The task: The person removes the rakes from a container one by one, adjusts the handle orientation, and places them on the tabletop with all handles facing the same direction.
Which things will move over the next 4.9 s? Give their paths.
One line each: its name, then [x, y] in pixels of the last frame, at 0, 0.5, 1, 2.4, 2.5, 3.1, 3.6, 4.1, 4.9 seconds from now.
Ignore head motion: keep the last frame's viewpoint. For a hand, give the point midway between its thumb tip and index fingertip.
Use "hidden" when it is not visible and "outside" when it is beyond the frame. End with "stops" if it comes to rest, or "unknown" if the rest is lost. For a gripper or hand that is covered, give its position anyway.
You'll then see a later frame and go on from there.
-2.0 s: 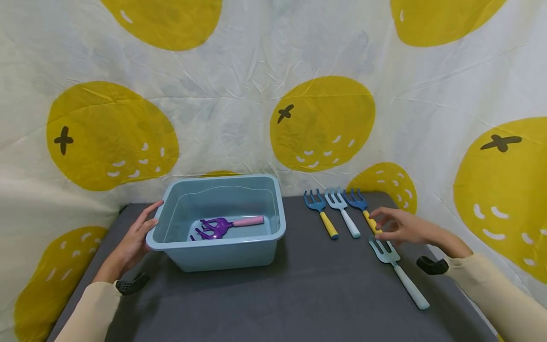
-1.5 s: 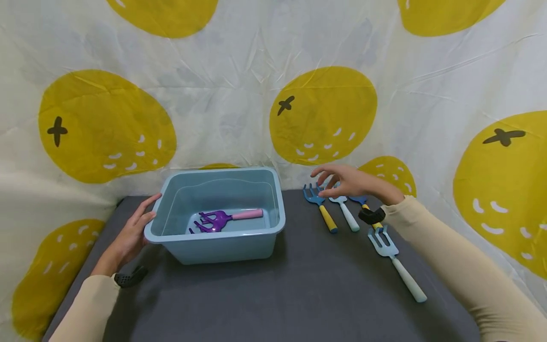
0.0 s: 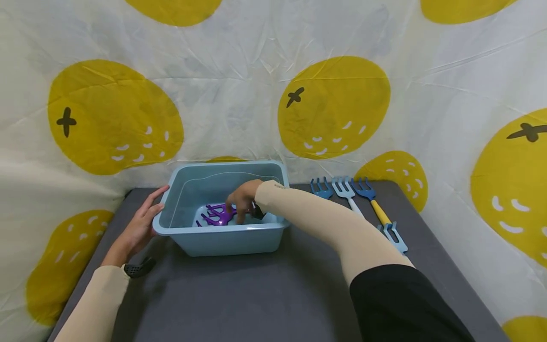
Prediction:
purple rake with pink handle: [216, 222] [223, 222] [221, 222] [228, 191] [234, 186] [287, 173] [334, 196] [370, 233] [383, 265]
right hand: [238, 222] [239, 232] [238, 232] [239, 194] [245, 189] [299, 179] [345, 202] [380, 240] [389, 270]

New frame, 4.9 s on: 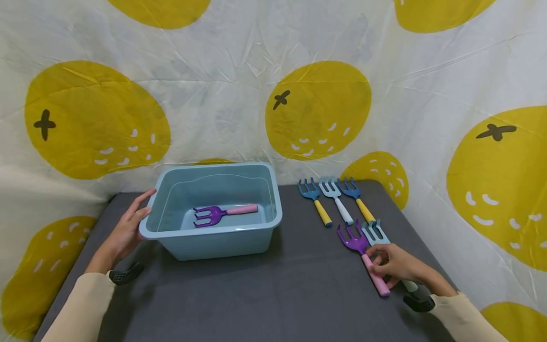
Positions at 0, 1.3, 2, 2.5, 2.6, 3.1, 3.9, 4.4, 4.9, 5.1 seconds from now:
right hand: [374, 265] [368, 230] [319, 179] [272, 167] [263, 168] [232, 183] [235, 213] [237, 217] [233, 216] [235, 211]

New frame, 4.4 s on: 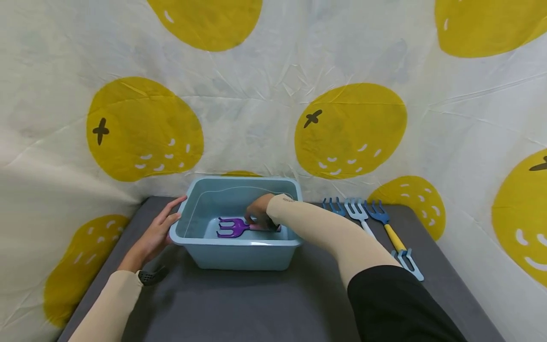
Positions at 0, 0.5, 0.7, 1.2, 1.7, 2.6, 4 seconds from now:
purple rake with pink handle: [249, 227] [246, 225] [245, 220] [251, 202] [272, 183] [338, 202] [372, 271]
right hand: [260, 229] [256, 227] [258, 222] [262, 206] [284, 189] [349, 210] [382, 282]

